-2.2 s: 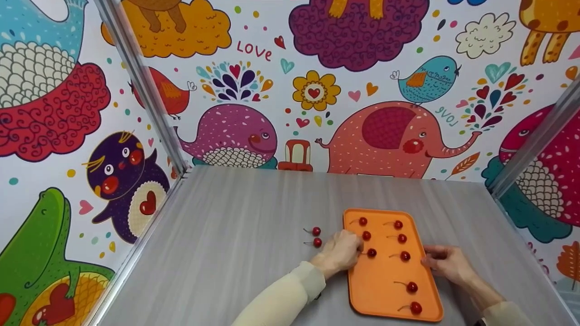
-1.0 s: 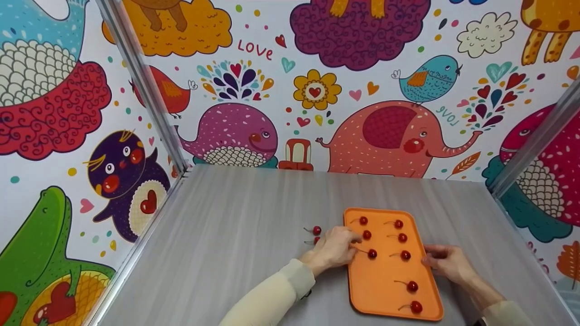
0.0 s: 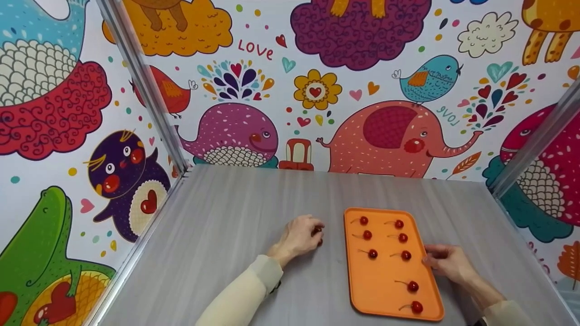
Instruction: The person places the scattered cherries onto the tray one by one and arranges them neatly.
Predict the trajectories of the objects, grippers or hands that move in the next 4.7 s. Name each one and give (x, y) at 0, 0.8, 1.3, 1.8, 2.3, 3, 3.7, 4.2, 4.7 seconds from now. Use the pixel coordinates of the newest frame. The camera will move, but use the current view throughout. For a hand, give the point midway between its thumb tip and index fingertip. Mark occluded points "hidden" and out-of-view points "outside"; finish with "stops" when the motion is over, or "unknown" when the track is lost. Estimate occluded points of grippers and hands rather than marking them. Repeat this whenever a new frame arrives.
red cherry with stem: (318, 229) (318, 229) (317, 229) (318, 229) (326, 228) (347, 240) (369, 260) (374, 269) (378, 276)
left hand: (323, 234) (310, 234) (312, 235) (312, 234) (320, 235) (341, 245) (363, 264) (368, 273) (371, 280)

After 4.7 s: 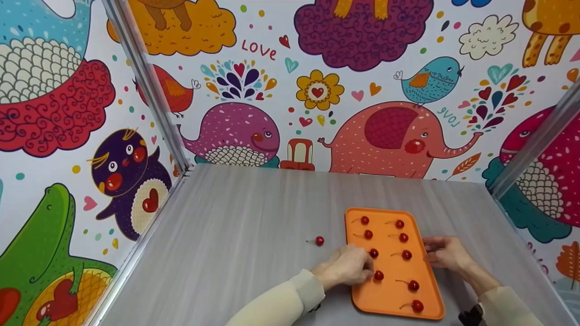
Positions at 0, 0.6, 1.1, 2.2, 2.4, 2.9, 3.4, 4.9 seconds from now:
left hand: (372, 279) (373, 280) (372, 277) (354, 257) (347, 252) (324, 238) (309, 242) (318, 244)

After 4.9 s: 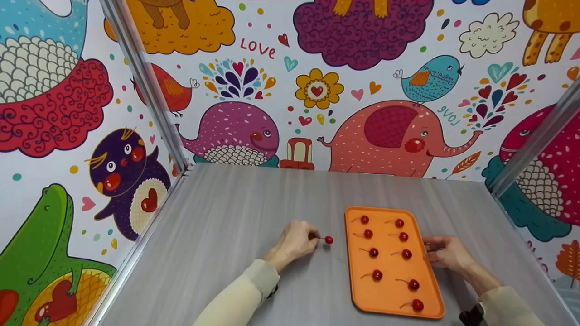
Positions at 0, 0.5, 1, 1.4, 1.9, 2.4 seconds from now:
red cherry with stem: (329, 240) (340, 246) (356, 255) (368, 266) (378, 286) (383, 303)
left hand: (318, 243) (329, 249) (345, 256) (356, 267) (367, 285) (369, 305)

